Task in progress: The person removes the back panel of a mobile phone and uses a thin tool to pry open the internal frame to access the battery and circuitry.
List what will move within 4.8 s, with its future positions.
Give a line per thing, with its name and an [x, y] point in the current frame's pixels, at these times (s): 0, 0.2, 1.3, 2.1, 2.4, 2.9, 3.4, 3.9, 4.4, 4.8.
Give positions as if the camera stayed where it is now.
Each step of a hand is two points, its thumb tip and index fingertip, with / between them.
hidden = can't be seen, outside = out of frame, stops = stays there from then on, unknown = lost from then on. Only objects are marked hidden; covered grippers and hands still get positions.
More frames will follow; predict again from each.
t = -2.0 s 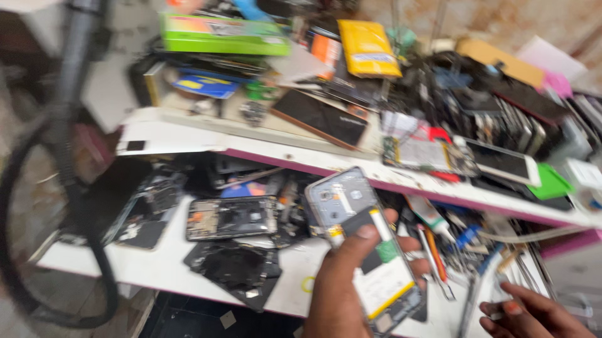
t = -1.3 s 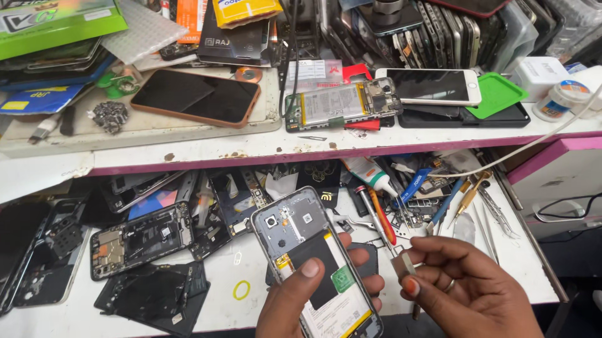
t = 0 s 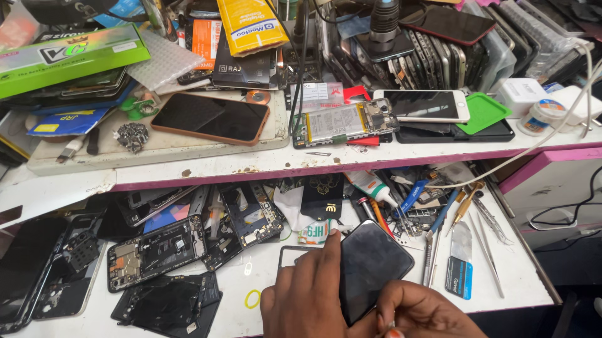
smartphone with back panel removed: [362, 272] [370, 268] [301, 278] [318, 272] [316, 273] [318, 273] [339, 293] [322, 285] [319, 285] [314, 280]
thin metal pry blade: [389, 328] [393, 308] hidden [381, 297] [379, 297] [371, 299] [381, 325] hidden hidden hidden
left hand: [381, 320]/[330, 234] [389, 307]/[338, 228] [272, 258]/[246, 252] [310, 250]/[261, 222] [308, 250]/[260, 221] [310, 251]/[263, 226] [332, 259]/[293, 219] [320, 247]/[271, 236] [318, 255]/[276, 232] [315, 253]/[272, 226]
right hand: [397, 328]/[390, 318] [391, 314]/[388, 306] [405, 316]/[399, 296] [390, 309]/[388, 293] [388, 308]/[386, 292] [381, 313]/[377, 299] [394, 328]/[385, 327] [419, 275]/[422, 258] [368, 302]/[354, 291] [384, 299]/[354, 285]

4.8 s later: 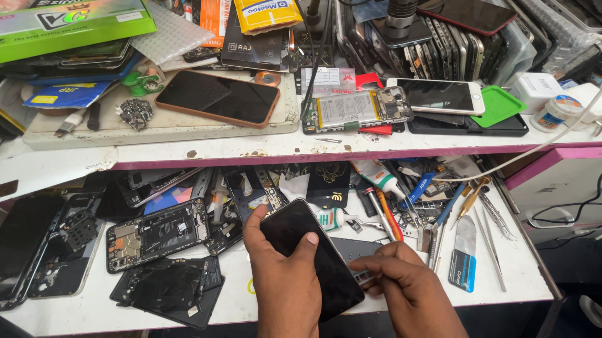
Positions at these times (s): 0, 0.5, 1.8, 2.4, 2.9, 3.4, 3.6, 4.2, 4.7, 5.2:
thin metal pry blade: hidden hidden [409, 254] [369, 268] [365, 269] [359, 274] [362, 272] [372, 274] [368, 275] [368, 270]
SIM card tray: [363, 276] [351, 255] stops
left hand: [313, 231]/[267, 202] [289, 225]/[259, 207] [299, 219]/[256, 206] [296, 217]/[252, 203] [291, 219]/[255, 211] [292, 221]/[252, 208] [298, 222]/[257, 208] [319, 220]/[280, 212] [319, 220]/[275, 215] [326, 219]/[281, 213]
right hand: [384, 279]/[353, 264] [378, 261]/[376, 244] [418, 268]/[424, 243] [379, 283]/[376, 262] [373, 277]/[375, 267] [365, 281]/[367, 269] [372, 282]/[372, 268] [381, 278]/[384, 270] [365, 277]/[377, 278] [370, 282]/[375, 274]

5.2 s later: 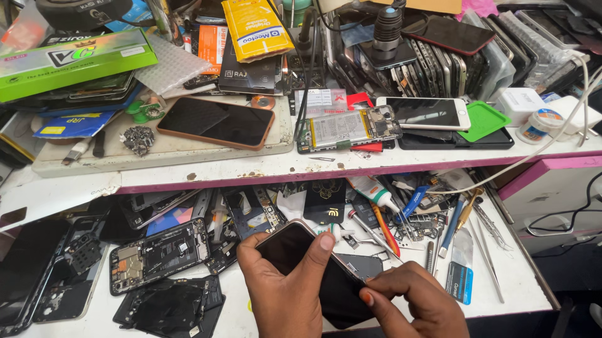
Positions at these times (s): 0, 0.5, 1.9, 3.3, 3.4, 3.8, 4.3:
smartphone with back panel removed: [320, 274] [313, 273] [328, 280] [344, 294] [345, 294] [331, 289] [353, 290]
thin metal pry blade: [367, 283] [371, 290] [366, 279] [376, 265] [379, 264] [379, 278] [401, 269]
left hand: [323, 233]/[280, 229] [307, 237]/[269, 236] [322, 236]/[290, 235] [348, 244]/[323, 256] [350, 248]/[325, 253] [344, 242]/[315, 247] [375, 257]/[340, 242]
right hand: [369, 295]/[373, 286] [369, 290]/[382, 293] [367, 287]/[373, 272] [385, 278]/[390, 268] [383, 280]/[387, 268] [389, 284]/[399, 271] [414, 275]/[415, 258]

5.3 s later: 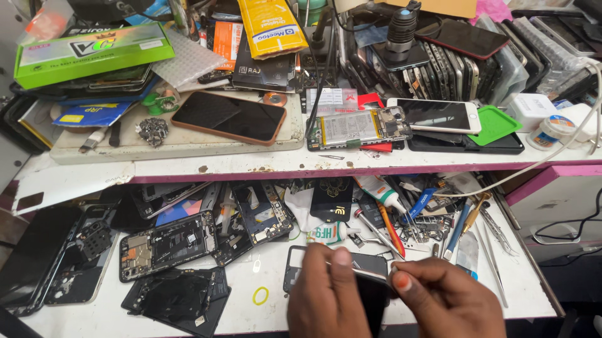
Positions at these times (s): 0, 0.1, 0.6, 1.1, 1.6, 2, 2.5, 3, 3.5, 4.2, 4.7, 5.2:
smartphone with back panel removed: [360, 296] [372, 300] [354, 289] [360, 263] [313, 282] [307, 285] [305, 281] [308, 279] [310, 278] [310, 277] [311, 281] [292, 270]
thin metal pry blade: [393, 269] [396, 270] [391, 275] [382, 286] [372, 297] [365, 306] [368, 309] [364, 295] [370, 316] [377, 302] [382, 293] [371, 292]
left hand: [338, 249]/[338, 257] [353, 253]/[350, 261] [333, 236]/[333, 252] [346, 248]/[297, 214] [276, 234]/[278, 246] [244, 241]/[271, 258] [245, 236]/[261, 254] [264, 242]/[266, 255] [261, 237]/[258, 254] [264, 235]/[256, 253] [279, 248]/[256, 260] [264, 245]/[230, 256]
right hand: [400, 277]/[401, 266] [407, 279]/[403, 266] [422, 276]/[413, 263] [402, 275]/[395, 261] [366, 321]/[363, 306] [379, 325]/[382, 313] [372, 315]/[382, 303] [364, 303]/[375, 297] [380, 320]/[390, 319] [386, 294]/[384, 301] [378, 296]/[387, 301] [368, 293]/[383, 289]

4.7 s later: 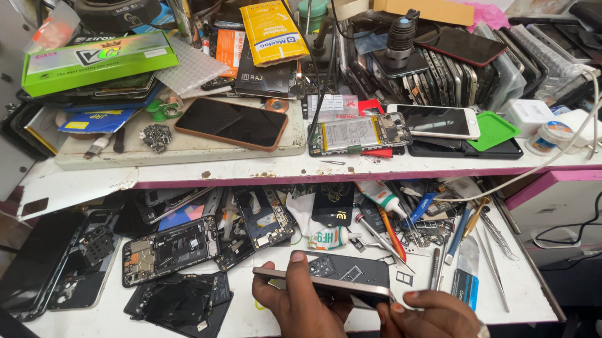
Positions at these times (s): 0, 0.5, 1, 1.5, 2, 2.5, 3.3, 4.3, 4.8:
smartphone with back panel removed: [322, 285] [303, 274] [309, 271] [282, 264] [314, 259] [317, 261] [319, 266] [346, 276] [347, 278]
thin metal pry blade: [392, 299] [383, 297] [382, 292] [374, 285] [392, 268] [397, 271] hidden [406, 278] [406, 277]
left hand: [291, 252]/[267, 264] [276, 249]/[242, 259] [292, 246]/[285, 218] [276, 235]/[242, 235] [265, 248]/[267, 239] [270, 255]/[274, 242] [262, 242]/[286, 238] [286, 228]/[312, 233] [296, 229]/[317, 234]
right hand: [388, 302]/[397, 307] [379, 298]/[394, 295] [386, 298]/[393, 291] [380, 289]/[387, 286] [406, 272]/[407, 266] [409, 274]/[407, 268] [370, 299]/[381, 295] [410, 277]/[413, 272] [411, 277]/[415, 272]

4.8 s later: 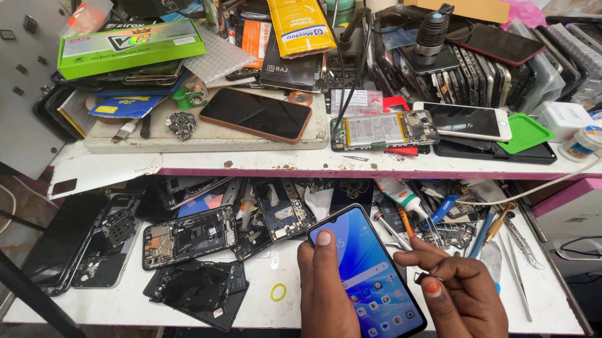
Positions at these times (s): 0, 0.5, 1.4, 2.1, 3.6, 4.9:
left hand: [315, 222]/[335, 228] [314, 221]/[331, 234] [311, 218]/[327, 229] [310, 220]/[336, 236] [299, 221]/[339, 229] [296, 221]/[320, 231]
right hand: [431, 278]/[435, 273] [400, 290]/[410, 283] [401, 292]/[407, 289] [417, 291]/[421, 282] [414, 301]/[416, 292] [436, 288]/[438, 282]

